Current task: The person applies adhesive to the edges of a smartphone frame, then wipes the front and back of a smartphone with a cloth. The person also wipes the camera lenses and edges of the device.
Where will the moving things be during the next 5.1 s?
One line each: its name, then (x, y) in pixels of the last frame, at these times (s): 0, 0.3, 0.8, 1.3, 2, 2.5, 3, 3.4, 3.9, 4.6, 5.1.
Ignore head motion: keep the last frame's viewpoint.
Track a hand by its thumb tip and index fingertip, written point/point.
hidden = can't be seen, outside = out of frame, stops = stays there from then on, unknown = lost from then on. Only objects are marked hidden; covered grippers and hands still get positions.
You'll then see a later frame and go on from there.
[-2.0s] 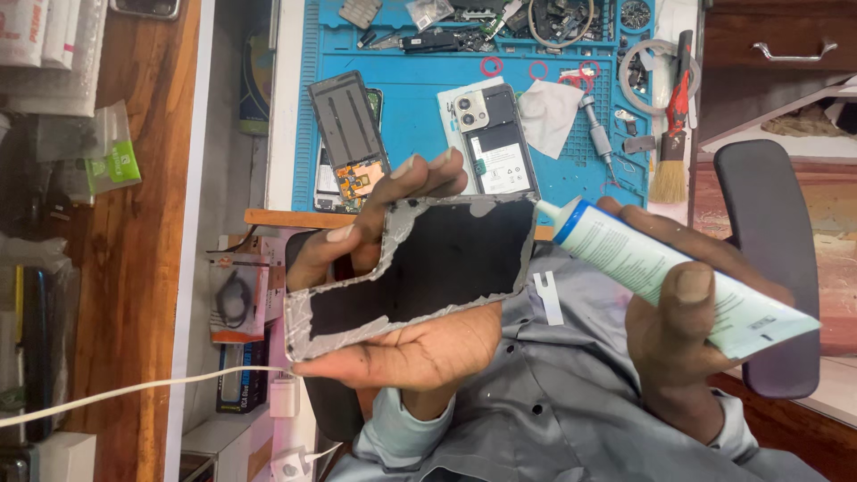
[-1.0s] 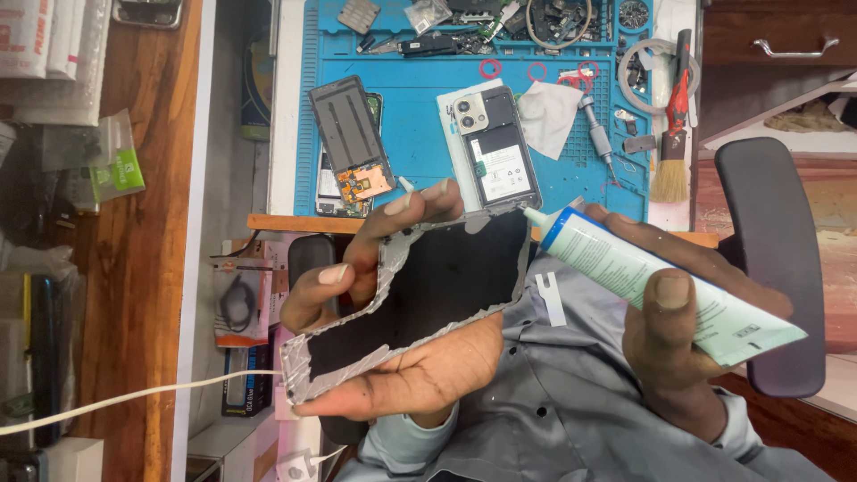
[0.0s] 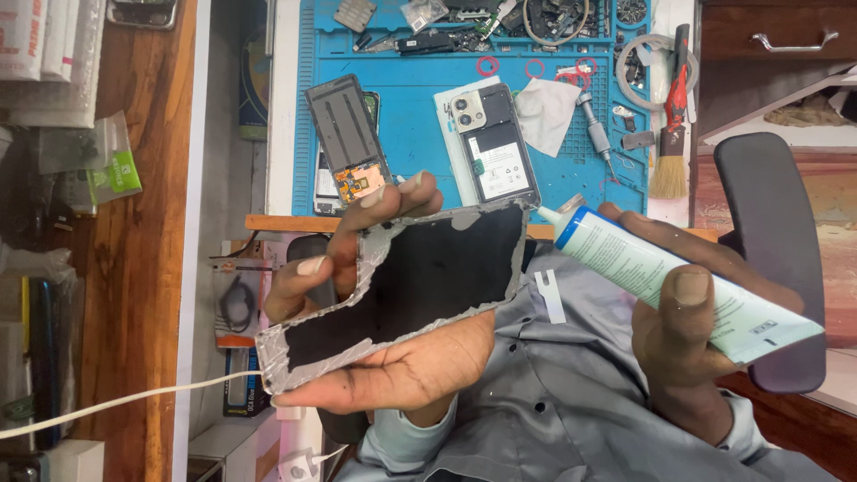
phone back cover, yellow outside and black inside: (402, 292) (403, 291) (403, 284) (480, 263) (493, 265) (491, 265) (487, 265) (487, 265) (489, 265) (490, 265) (469, 270)
adhesive tube with blue band: (676, 283) (673, 282) (688, 284) (643, 284) (660, 277) (657, 277) (642, 294) (642, 294) (643, 292) (644, 290) (610, 302)
left hand: (277, 395)/(331, 274) (278, 396)/(326, 273) (278, 379)/(338, 264) (371, 285)/(427, 184) (379, 283)/(441, 191) (373, 285)/(443, 189) (372, 280)/(459, 198) (376, 280)/(467, 198) (376, 280)/(468, 191) (374, 280)/(471, 195) (367, 277)/(474, 188)
right hand: (685, 265)/(638, 225) (678, 273)/(633, 233) (722, 285)/(653, 231) (617, 278)/(611, 217) (665, 281)/(634, 219) (659, 281)/(625, 216) (637, 284)/(611, 225) (627, 283)/(604, 224) (627, 277)/(603, 221) (637, 280)/(609, 226) (602, 286)/(585, 235)

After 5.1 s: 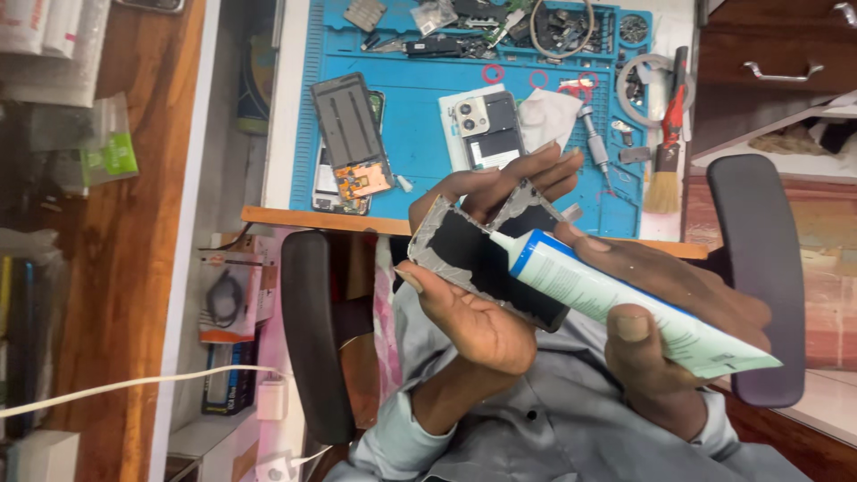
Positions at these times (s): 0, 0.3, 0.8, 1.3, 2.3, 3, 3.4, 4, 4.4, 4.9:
phone back cover, yellow outside and black inside: (493, 265) (499, 263) (504, 270) (514, 273) (506, 261) (501, 262) (502, 260) (506, 261) (517, 249) (474, 303)
adhesive tube with blue band: (629, 303) (642, 300) (637, 300) (654, 295) (642, 297) (634, 295) (635, 303) (640, 296) (768, 246) (496, 209)
left hand: (392, 266)/(500, 185) (404, 265)/(504, 190) (414, 268)/(535, 199) (436, 273)/(534, 192) (428, 263)/(525, 189) (418, 263)/(516, 181) (413, 267)/(511, 178) (422, 267)/(525, 186) (397, 197)/(520, 156) (359, 236)/(501, 202)
right hand: (625, 285)/(605, 237) (628, 280)/(609, 236) (628, 286)/(612, 236) (654, 293)/(632, 231) (632, 278)/(616, 231) (626, 281)/(617, 230) (616, 283)/(603, 236) (635, 284)/(617, 228) (844, 253)/(768, 206) (573, 225)/(537, 206)

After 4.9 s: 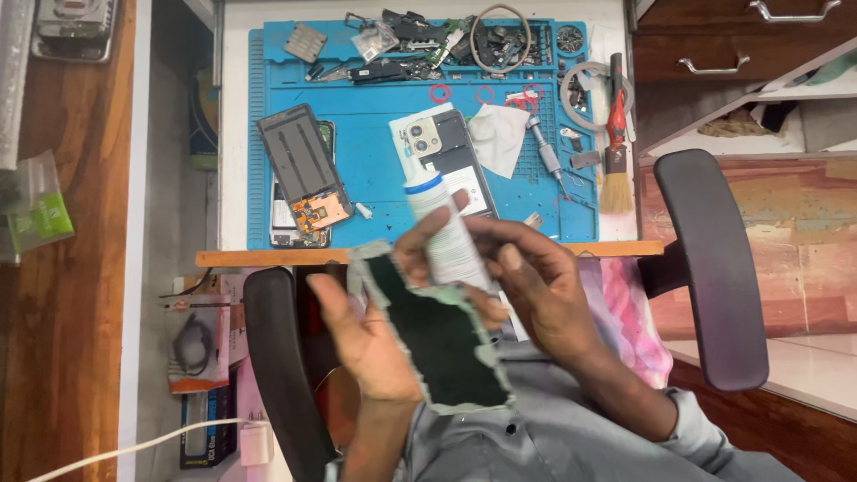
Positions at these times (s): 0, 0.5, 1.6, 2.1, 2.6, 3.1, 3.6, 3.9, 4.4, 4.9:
phone back cover, yellow outside and black inside: (433, 332) (285, 339) (410, 337) (406, 334) (407, 333) (454, 325) (486, 310) (484, 308) (480, 310) (476, 313)
adhesive tube with blue band: (443, 234) (276, 228) (447, 253) (443, 250) (446, 253) (499, 246) (534, 231) (535, 232) (530, 237) (528, 240)
small white tube cap: (363, 210) (363, 210) (490, 177) (482, 184) (485, 188) (520, 183) (587, 159) (582, 164) (575, 170) (571, 175)
left hand: (306, 280)/(448, 226) (111, 325)/(239, 244) (332, 272)/(455, 278) (326, 269)/(447, 267) (331, 274)/(446, 271) (407, 259)/(503, 266) (444, 242)/(535, 257) (443, 239)/(532, 255) (444, 245)/(531, 265) (443, 250)/(529, 269)
right hand: (521, 241)/(486, 224) (378, 212)/(381, 192) (503, 181)/(486, 157) (494, 189)/(484, 160) (493, 190)/(481, 166) (520, 195)/(510, 181) (597, 156)/(566, 154) (591, 161)/(564, 162) (584, 167)/(561, 169) (578, 173)/(556, 174)

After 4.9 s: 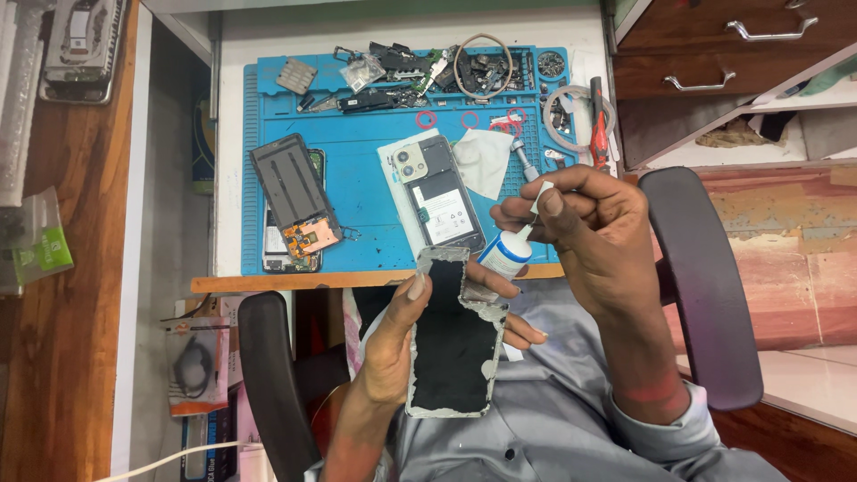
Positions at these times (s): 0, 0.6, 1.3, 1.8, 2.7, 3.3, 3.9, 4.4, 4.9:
phone back cover, yellow outside and black inside: (451, 335) (465, 329) (457, 211) (386, 198) (477, 212) (525, 140) (453, 152) stops
adhesive tube with blue band: (501, 261) (510, 250) outside hidden hidden hidden hidden hidden hidden
small white tube cap: (542, 195) (540, 201) outside hidden hidden hidden hidden hidden hidden
smartphone with silver camera block: (438, 193) (438, 193) (438, 193) (438, 193) (447, 186) (452, 182) (435, 147) (433, 146) (441, 148)
left hand: (415, 273)/(506, 288) (421, 263)/(507, 273) (385, 142)/(446, 92) (292, 163)/(331, 111) (352, 146)/(379, 94) (440, 165)/(409, 136) (379, 141)/(389, 110) (404, 142)/(393, 105) (438, 155)/(395, 105)
right hand: (551, 192)/(531, 193) (541, 203)/(526, 199) (543, 23)/(547, 38) unknown

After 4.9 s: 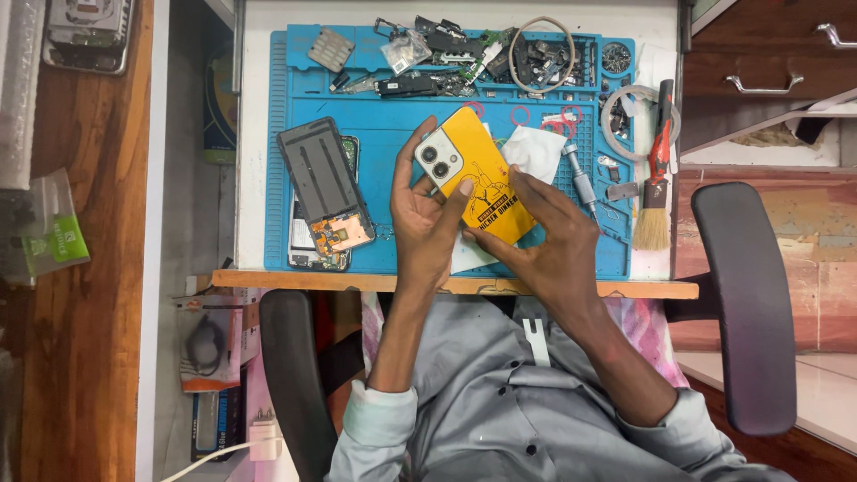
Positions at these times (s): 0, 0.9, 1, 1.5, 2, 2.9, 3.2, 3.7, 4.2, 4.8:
phone back cover, yellow outside and black inside: (482, 181) (503, 214) (504, 217) (497, 225) (501, 230) (491, 237) (478, 244) (485, 256) (492, 254) (468, 250)
smartphone with silver camera block: (478, 182) (499, 212) (499, 215) (492, 223) (496, 228) (485, 235) (473, 242) (479, 253) (484, 250) (463, 247)
left hand: (473, 185)/(428, 122) (499, 214)/(454, 119) (500, 213)/(457, 118) (487, 203)/(458, 140) (500, 202)/(446, 123) (484, 200)/(436, 131) (478, 183)/(455, 163) (488, 202)/(464, 173) (505, 221)/(478, 197) (438, 198)/(414, 182)
right hand: (474, 237)/(513, 170) (500, 149)/(496, 138) (501, 149)/(497, 140) (518, 150)/(498, 149) (522, 142)/(495, 136) (512, 167)/(489, 139) (504, 187)/(480, 156) (514, 188)/(498, 162) (527, 194)/(516, 171) (492, 230)/(485, 185)

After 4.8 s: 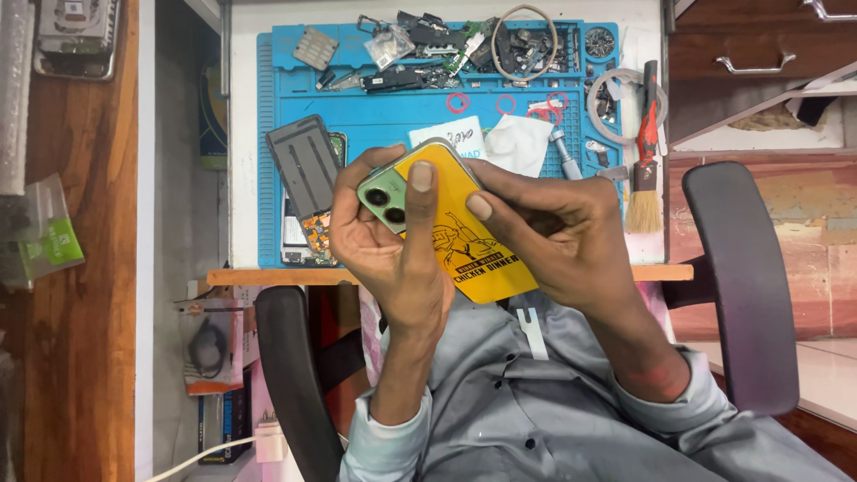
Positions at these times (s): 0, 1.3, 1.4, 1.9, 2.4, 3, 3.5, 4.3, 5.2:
phone back cover, yellow outside and black inside: (455, 225) (417, 213) (412, 217) (410, 216) (421, 231) (418, 237) (420, 234) (451, 239) (540, 254)
smartphone with silver camera block: (453, 225) (414, 213) (409, 217) (408, 216) (419, 231) (415, 237) (417, 234) (448, 239) (540, 257)
left hand: (422, 173)/(400, 160) (420, 164)/(352, 121) (407, 170)/(338, 130) (399, 176)/(340, 148) (381, 192)/(330, 159) (381, 201)/(311, 158) (388, 196)/(334, 164) (474, 213)/(398, 181) (512, 232)/(510, 176)
right hand: (478, 205)/(470, 162) (515, 231)/(482, 201) (519, 233)/(488, 209) (518, 227)/(490, 200) (538, 246)/(502, 199) (551, 245)/(510, 215) (529, 239)/(501, 210) (533, 225)/(522, 205) (629, 181)/(572, 166)

